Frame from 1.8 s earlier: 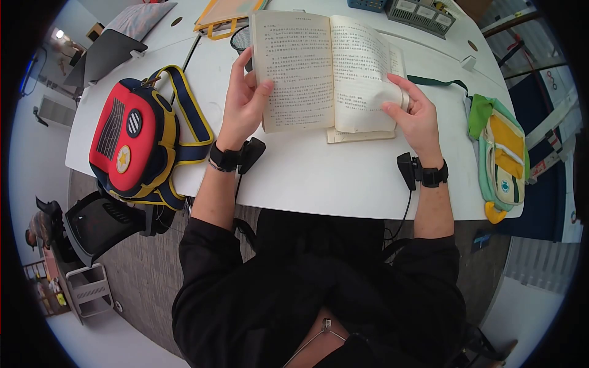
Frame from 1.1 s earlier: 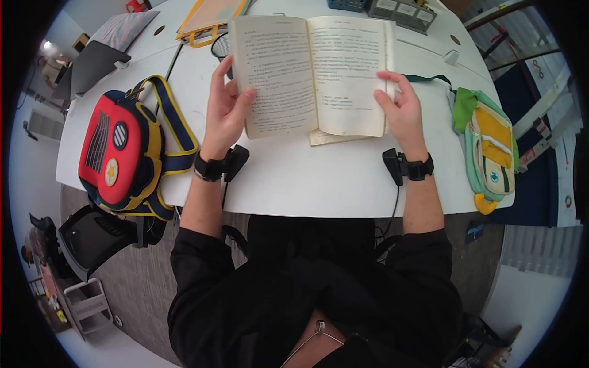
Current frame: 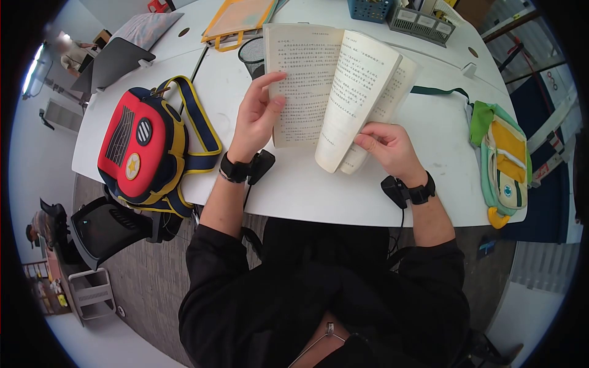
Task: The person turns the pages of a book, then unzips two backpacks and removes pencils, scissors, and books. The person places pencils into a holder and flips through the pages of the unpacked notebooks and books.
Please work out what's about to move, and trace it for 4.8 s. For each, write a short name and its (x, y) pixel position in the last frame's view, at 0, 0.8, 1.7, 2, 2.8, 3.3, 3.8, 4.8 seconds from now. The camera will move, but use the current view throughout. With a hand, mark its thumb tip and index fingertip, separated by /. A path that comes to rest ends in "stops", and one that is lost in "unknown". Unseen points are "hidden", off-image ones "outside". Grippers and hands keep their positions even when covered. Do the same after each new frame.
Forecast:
paperback book: (333, 92) (329, 93) (330, 93) (332, 94) (334, 95) (334, 95) (346, 91) (342, 91)
left hand: (283, 98)/(285, 76) (276, 99)/(277, 76) (267, 86)/(272, 84) (267, 86)/(272, 84) (266, 85)/(271, 83) (268, 87)/(271, 81) (302, 112)/(298, 94) (289, 101)/(286, 90)
right hand: (357, 139)/(352, 138) (345, 140)/(341, 137) (370, 134)/(371, 139) (368, 136)/(370, 139) (366, 139)/(363, 140) (367, 140)/(365, 140) (405, 107)/(406, 113) (408, 101)/(401, 103)

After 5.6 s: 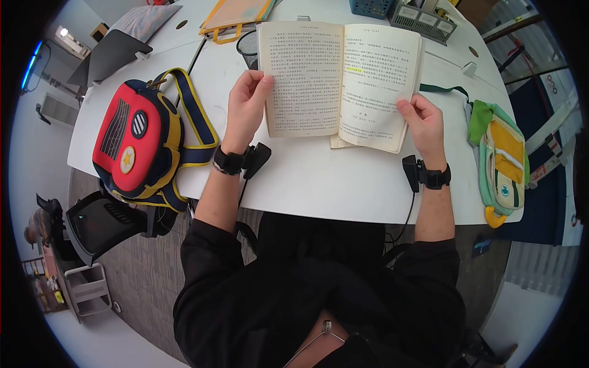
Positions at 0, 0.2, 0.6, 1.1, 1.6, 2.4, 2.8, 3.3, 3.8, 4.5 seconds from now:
paperback book: (341, 85) (342, 85) (342, 85) (341, 85) (340, 86) (340, 87) (342, 86) (340, 87) (334, 85) (362, 85)
left hand: (270, 77)/(270, 82) (268, 77)/(272, 81) (272, 77)/(271, 81) (274, 78)/(264, 73) (279, 80)/(267, 60) (270, 77)/(272, 78) (272, 80)/(273, 80) (273, 79)/(274, 80) (273, 82)/(261, 56) (351, 178)/(372, 131)
right hand: (399, 102)/(400, 111) (398, 101)/(398, 109) (398, 101)/(396, 108) (396, 103)/(396, 110) (396, 104)/(395, 110) (396, 103)/(395, 106) (399, 101)/(411, 82) (398, 104)/(399, 87) (394, 107)/(386, 89) (377, 134)/(369, 100)

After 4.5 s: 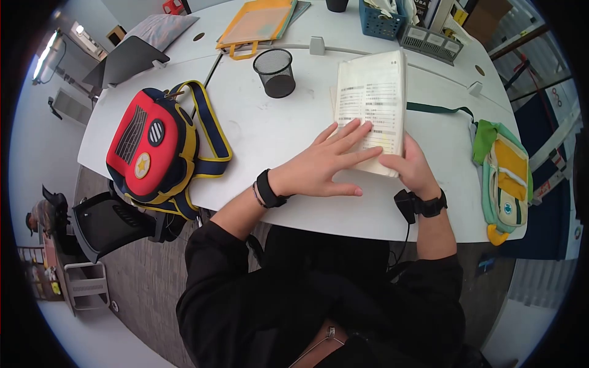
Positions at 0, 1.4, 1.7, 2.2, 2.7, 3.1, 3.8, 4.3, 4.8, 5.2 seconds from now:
paperback book: (371, 109) (372, 130) (401, 147) (469, 248) (473, 289) (507, 235) hidden hidden hidden hidden
thin yellowed book: (334, 103) (365, 164) (392, 186) (432, 233) (460, 273) hidden hidden hidden hidden hidden
green and yellow backpack: (504, 177) (504, 177) (504, 177) (504, 177) (506, 179) (509, 184) (479, 191) (474, 190) (472, 191) (468, 192)
left hand: (358, 196)/(379, 153) (349, 116)/(337, 105) (383, 151)/(394, 130) (462, 206)/(474, 197) (499, 208)/(501, 206) (527, 196)/(530, 193) (453, 204)/(454, 208) (471, 222)/(475, 214) (493, 227)/(495, 219) (495, 217)/(490, 213)
right hand: (383, 155)/(377, 122) (384, 143)/(394, 119) (405, 172)/(424, 136) (479, 260)/(483, 246) (482, 299)/(485, 285) (513, 253)/(514, 240) (515, 232)/(513, 228) (501, 213)/(502, 218) (496, 230)/(496, 226) (490, 223)/(493, 226)

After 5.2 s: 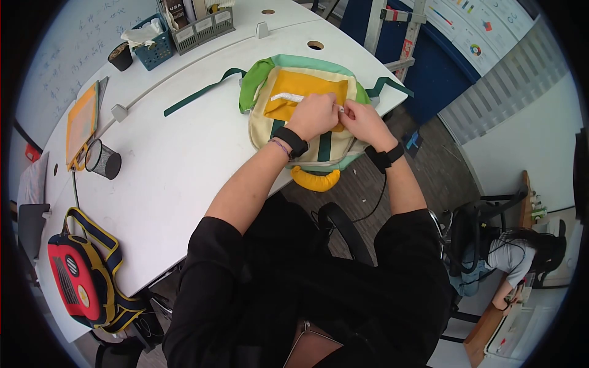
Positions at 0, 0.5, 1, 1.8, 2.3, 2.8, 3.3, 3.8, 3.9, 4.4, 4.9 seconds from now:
green and teal pencils: hidden hidden hidden hidden (305, 99) (305, 99) (310, 99) (306, 108) (302, 110) (310, 119) (209, 131)
left hand: (336, 106)/(329, 108) (288, 98)/(279, 102) (286, 102)/(281, 106) (300, 122)/(295, 114) (329, 158)/(334, 138) (325, 161)/(332, 142) (325, 160)/(331, 141) (326, 160)/(331, 141) (325, 161)/(331, 141) (336, 132)/(339, 124) (209, 116)/(220, 122)
right hand: (340, 115)/(348, 115) (335, 114)/(329, 106) (324, 95)/(324, 95) (330, 94)/(328, 89) (327, 93)/(320, 87) (325, 93)/(324, 92) (332, 95)/(330, 91) (331, 111)/(328, 104) (329, 113)/(326, 106) (340, 139)/(339, 131) (321, 107)/(324, 102)

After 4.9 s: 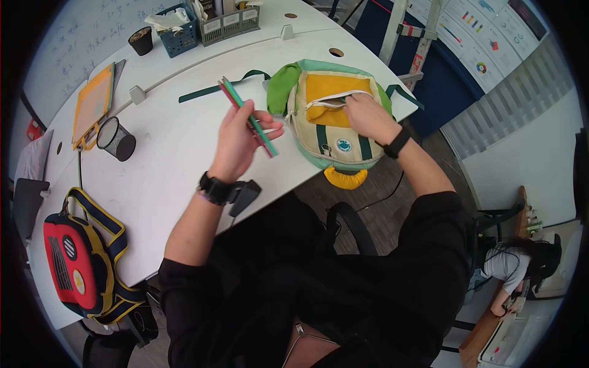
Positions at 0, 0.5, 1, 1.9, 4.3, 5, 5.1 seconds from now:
green and yellow backpack: (335, 113) (335, 113) (327, 104) stops
green and teal pencils: (249, 116) (212, 136) (203, 136) (173, 154) (185, 138) stops
red pencil: (246, 117) (207, 137) (197, 137) (161, 152) (182, 154) stops
plain wooden pencils: hidden hidden (343, 113) (198, 130) stops
blue-handled scissors: (349, 106) (350, 113) (351, 120) (193, 115) (208, 120) stops
left hand: (249, 102)/(259, 110) (215, 135)/(208, 120) (203, 133)/(207, 126) (165, 140)/(166, 140) (172, 147)/(167, 147) stops
right hand: (346, 109)/(349, 105) (340, 108)/(344, 104) (369, 128)/(365, 120) (201, 123)/(205, 113) (450, 148)/(440, 180) (414, 103)/(411, 139) (392, 89)/(396, 118)

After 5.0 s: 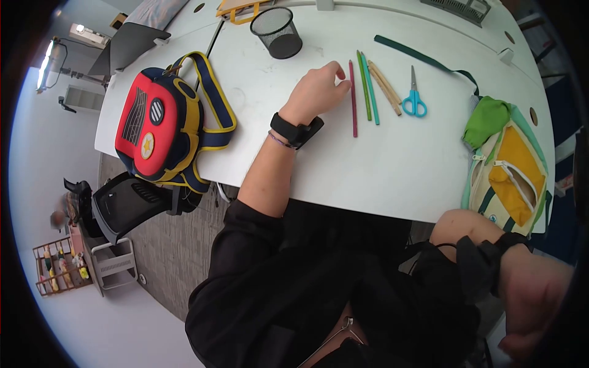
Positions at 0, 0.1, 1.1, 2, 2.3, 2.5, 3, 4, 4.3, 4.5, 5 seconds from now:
plain wooden pencils: (385, 87) (385, 87) (385, 87) (377, 75) (377, 74) (381, 77) (346, 42) (266, 21) (265, 26) stops
left hand: (347, 85)/(338, 79) (347, 86)/(339, 79) (356, 90)/(341, 90) (349, 89)/(338, 90) (351, 87)/(341, 88) (355, 84)/(344, 84) (352, 51)/(354, 47) (255, 17)/(253, 16) (259, 22)/(248, 16) (252, 24)/(243, 20) (304, 39)/(299, 40)

